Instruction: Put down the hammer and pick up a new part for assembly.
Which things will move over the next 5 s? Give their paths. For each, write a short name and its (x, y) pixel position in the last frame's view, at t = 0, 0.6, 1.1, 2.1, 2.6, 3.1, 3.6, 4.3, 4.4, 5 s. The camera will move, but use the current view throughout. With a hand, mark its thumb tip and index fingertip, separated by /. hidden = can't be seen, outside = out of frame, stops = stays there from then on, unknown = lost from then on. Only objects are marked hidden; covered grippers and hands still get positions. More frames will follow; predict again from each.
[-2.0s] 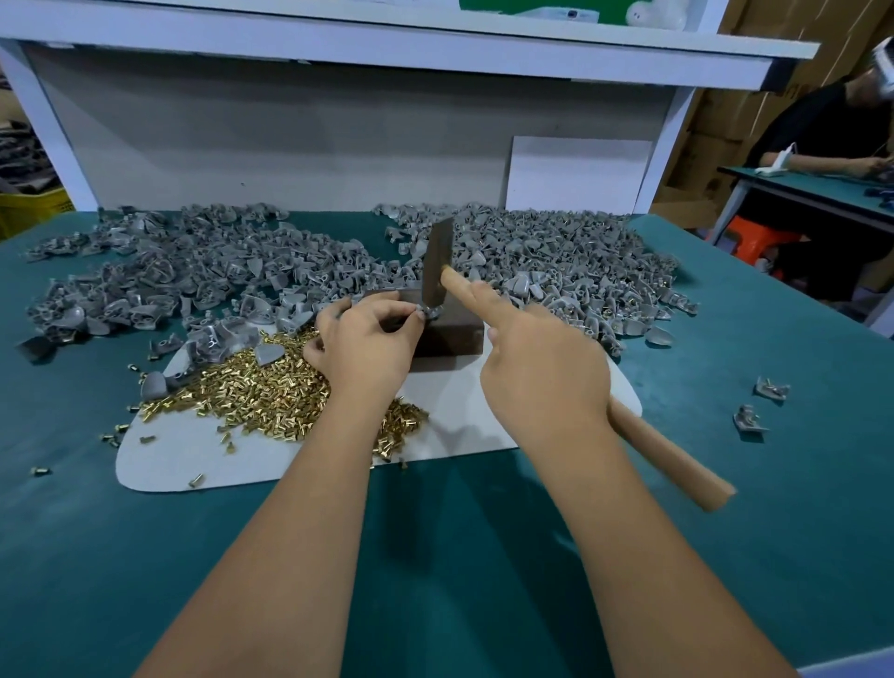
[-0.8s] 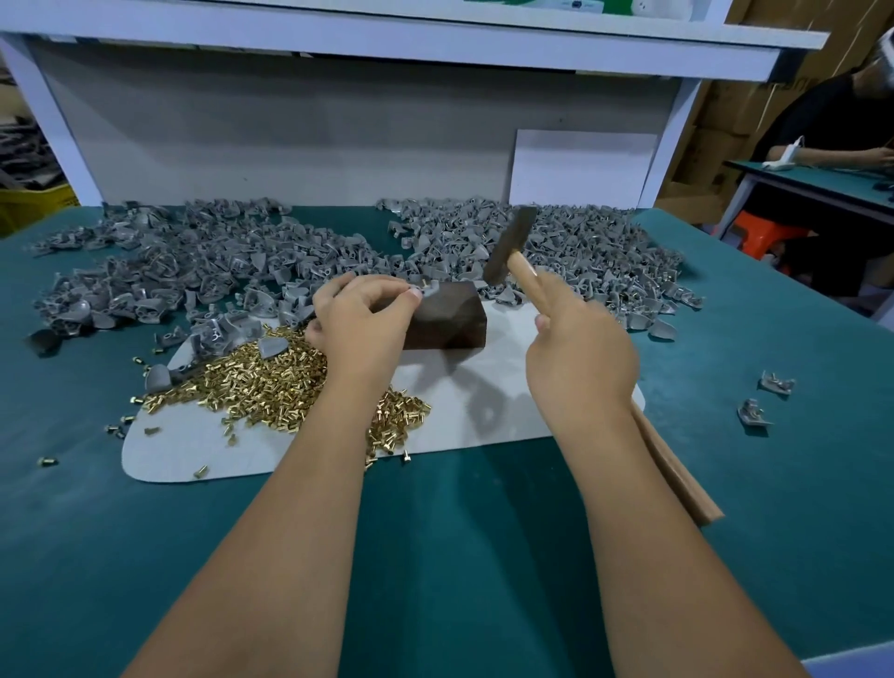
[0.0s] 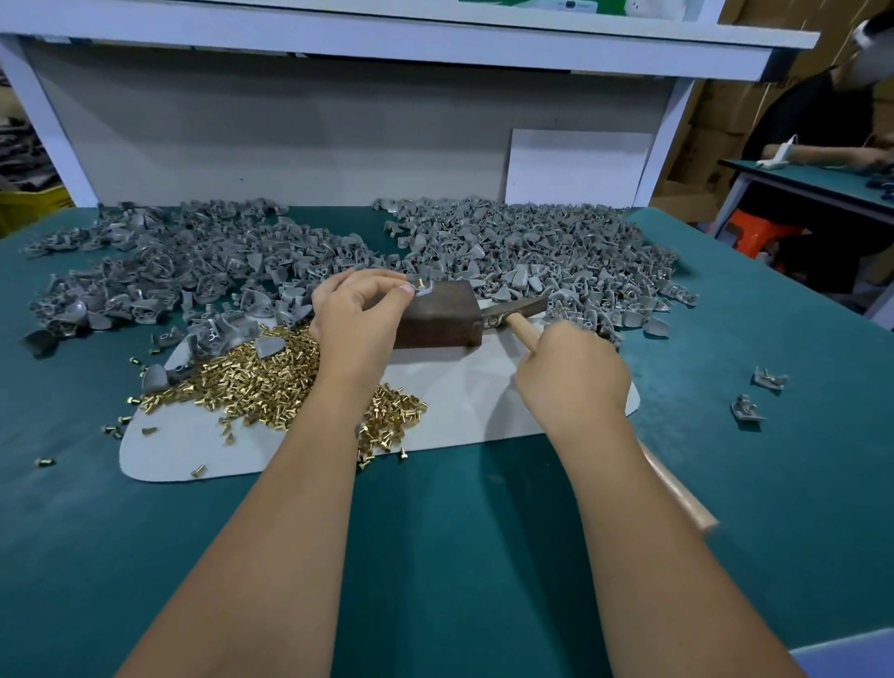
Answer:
left hand: (409, 281)/(418, 290) (416, 299)/(419, 297) (421, 294)/(420, 300) (417, 294)/(424, 305) (419, 298)/(418, 304) (419, 302)/(427, 306) (419, 303)/(427, 305) (421, 294)/(431, 298) (420, 294)/(430, 298) (414, 294)/(418, 292)
right hand: (543, 349)/(542, 352) (427, 286)/(426, 301) (438, 286)/(435, 299) (456, 280)/(436, 285) (426, 285)/(428, 297) (432, 283)/(438, 285) (435, 288)/(436, 288) (463, 272)/(457, 302) (462, 272)/(455, 301) (452, 292)/(444, 299)

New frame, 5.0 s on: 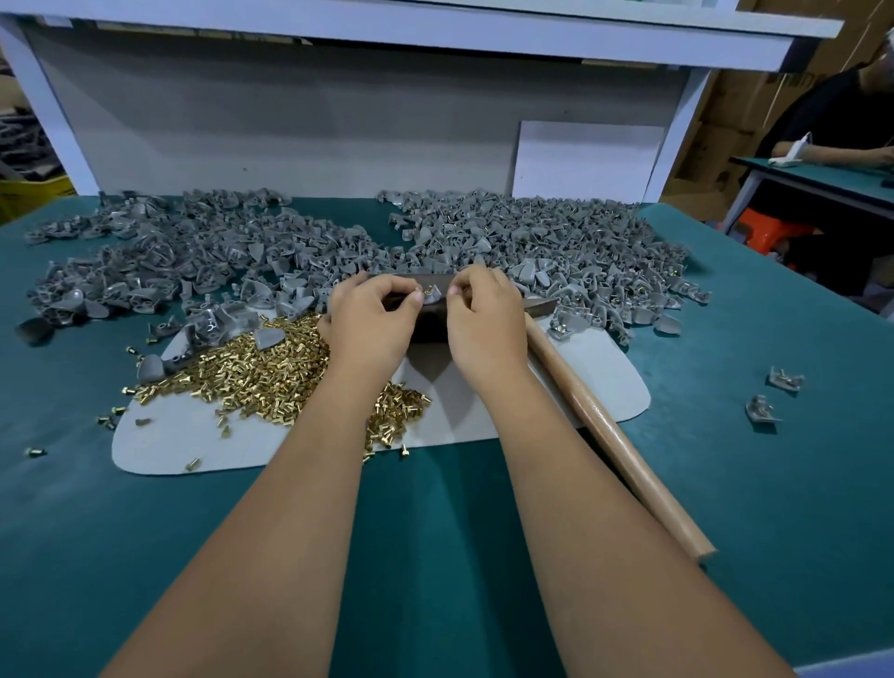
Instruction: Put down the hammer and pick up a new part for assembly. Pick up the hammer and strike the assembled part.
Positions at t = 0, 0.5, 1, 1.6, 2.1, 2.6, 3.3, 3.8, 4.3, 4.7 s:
wooden-handled hammer: (592, 412) (600, 399) (579, 338) (573, 338) (584, 310) (585, 305) (584, 318) (592, 315) (609, 370) (597, 390)
small grey plastic part: (432, 295) (434, 294) (435, 296) (436, 297) (435, 294) (435, 295) (435, 294) (435, 295) (440, 281) (444, 280)
right hand: (456, 284)/(449, 291) (552, 360)/(571, 346) (526, 303)/(518, 274) (518, 308)/(489, 246) (526, 279)/(503, 203) (533, 285)/(513, 205) (530, 300)/(503, 226) (554, 283)/(551, 238) (573, 337)/(577, 317) (566, 344)/(559, 332)

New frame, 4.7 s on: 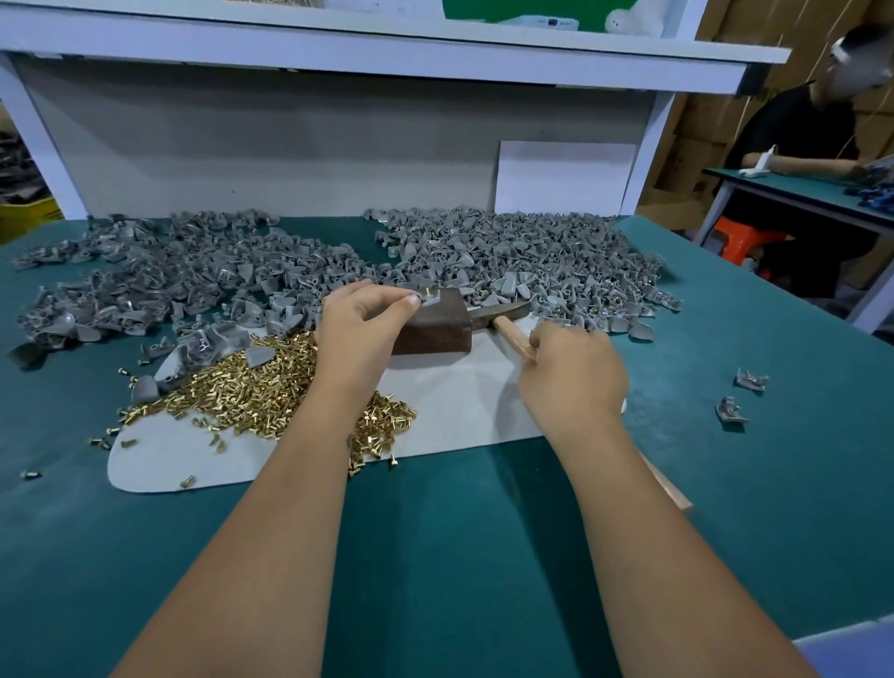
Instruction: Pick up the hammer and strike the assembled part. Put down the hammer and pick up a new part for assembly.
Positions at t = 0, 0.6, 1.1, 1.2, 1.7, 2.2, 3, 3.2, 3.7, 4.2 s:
small grey plastic part: (429, 296) (432, 299) (482, 292) hidden hidden hidden hidden hidden hidden hidden
dark metal block: (426, 323) (426, 323) (426, 323) (426, 323) (426, 323) (426, 323) (426, 323) (426, 323) (426, 323) (401, 327)
small brass rivet: hidden hidden hidden hidden hidden hidden (438, 307) (456, 297) (456, 301) (467, 302)
left hand: (414, 296)/(421, 296) (421, 297)/(431, 299) (426, 297)/(433, 289) (403, 290)/(413, 286) (305, 341)/(302, 310) (323, 349)/(341, 327) (362, 345)/(359, 356) (354, 343)/(356, 352) (332, 351)/(359, 354) (351, 358)/(359, 362)
right hand: (547, 354)/(540, 343) (479, 316)/(478, 291) (479, 280)/(478, 269) (502, 253)/(545, 221) (364, 346)/(360, 345) (346, 396)/(334, 399) (438, 312)/(432, 301) (460, 301)/(451, 302) (457, 302)/(449, 310) (470, 307)/(458, 314)

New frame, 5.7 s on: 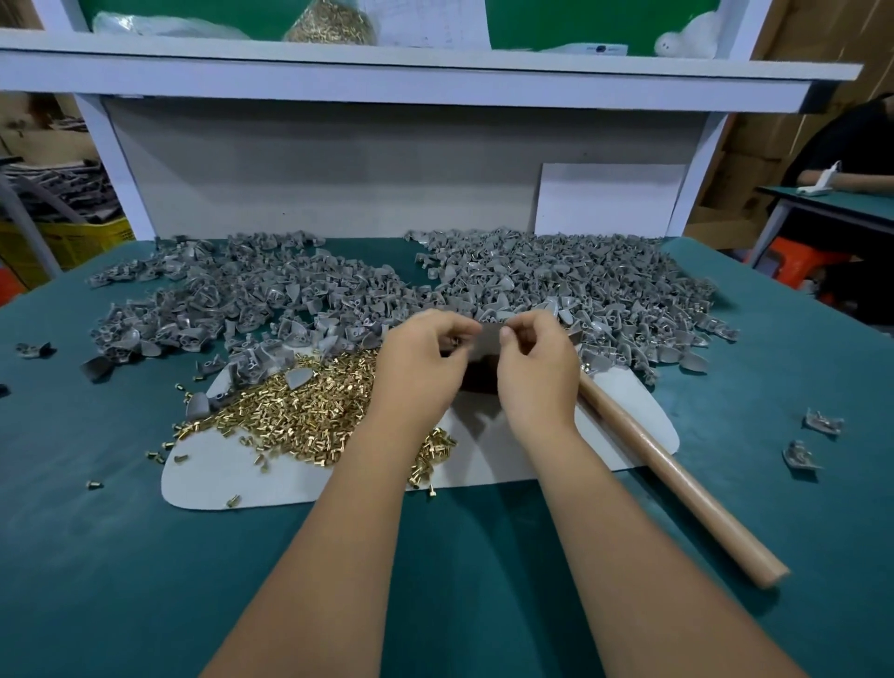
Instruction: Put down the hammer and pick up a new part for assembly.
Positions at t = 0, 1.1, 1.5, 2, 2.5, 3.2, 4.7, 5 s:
small brass rivet: (504, 326) (478, 326) (475, 326) (483, 324) (471, 339) hidden (466, 340) (468, 338)
left hand: (470, 344)/(483, 326) (476, 332)/(481, 320) (471, 327)/(476, 321) (437, 323)/(461, 309) (460, 341)/(467, 340) (455, 343)/(464, 345) (459, 340)/(466, 339) (461, 339)/(465, 344)
right hand: (507, 327)/(502, 327) (480, 329)/(491, 301) (473, 326)/(471, 322) (484, 323)/(479, 324) (476, 334)/(469, 337) (474, 334)/(472, 344) (474, 334)/(469, 342) (481, 333)/(470, 330)

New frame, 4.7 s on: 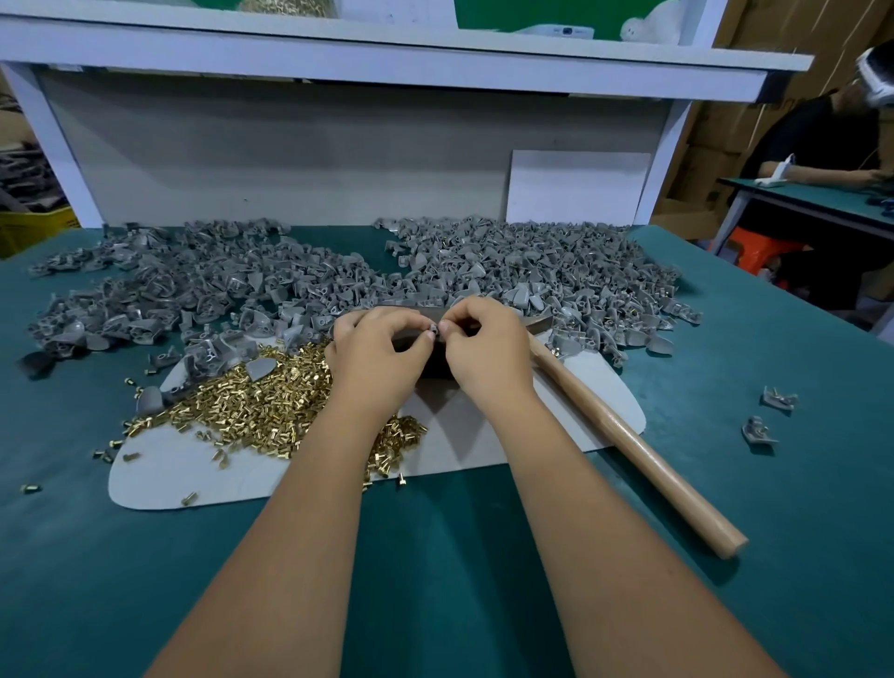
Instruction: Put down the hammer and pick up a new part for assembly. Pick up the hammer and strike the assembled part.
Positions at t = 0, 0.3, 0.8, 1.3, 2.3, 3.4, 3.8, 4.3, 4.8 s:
wooden-handled hammer: (608, 421) (608, 421) (601, 417) (631, 362) (587, 362) (580, 382) (583, 372) (588, 368) (581, 381)
right hand: (445, 320)/(439, 328) (452, 319)/(441, 316) (563, 375)/(567, 361) (572, 312)/(586, 304) (510, 322)/(471, 259) (512, 339)/(489, 271) (522, 330)/(500, 261) (532, 340)/(512, 266) (523, 340)/(502, 268)

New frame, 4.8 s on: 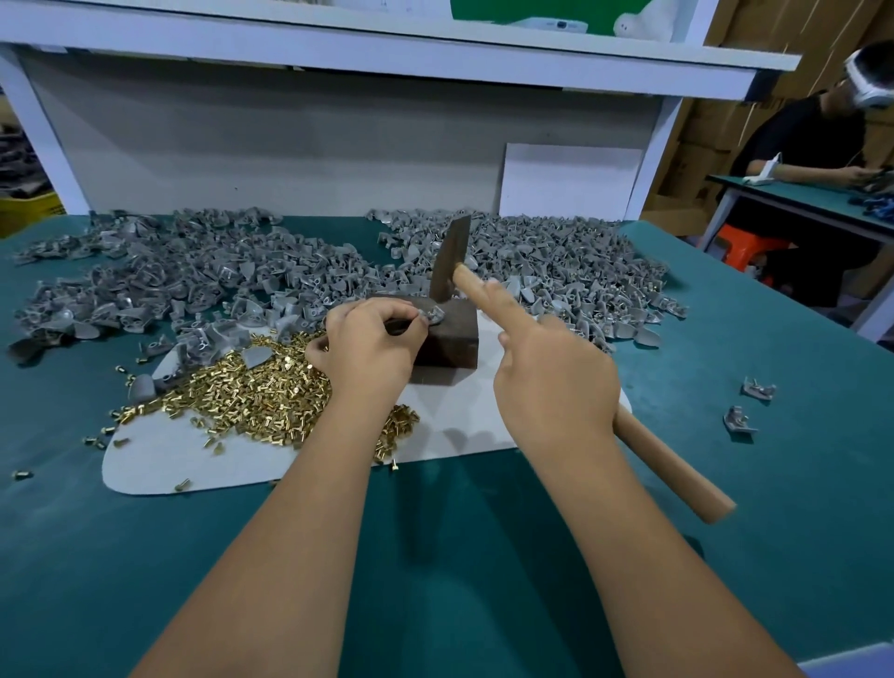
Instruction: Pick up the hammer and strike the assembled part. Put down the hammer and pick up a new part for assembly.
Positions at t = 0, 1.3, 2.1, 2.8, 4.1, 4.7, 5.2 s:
wooden-handled hammer: (570, 370) (602, 384) (591, 422) stops
small grey plastic part: (433, 315) (436, 306) (459, 309) hidden hidden hidden hidden
small grey plastic part: hidden hidden hidden hidden (323, 309) (412, 317) (413, 325)
left hand: (424, 310)/(424, 323) (424, 307)/(429, 307) (448, 310)/(450, 308) (392, 309)/(413, 295) (324, 314)/(320, 295) (396, 320)/(420, 296) (355, 304)/(380, 303)
right hand: (515, 331)/(495, 259) (558, 348)/(567, 306) (455, 320)/(460, 290) (438, 308)/(457, 260) (339, 403)/(335, 407) (486, 297)/(473, 285) (486, 307)/(477, 302)

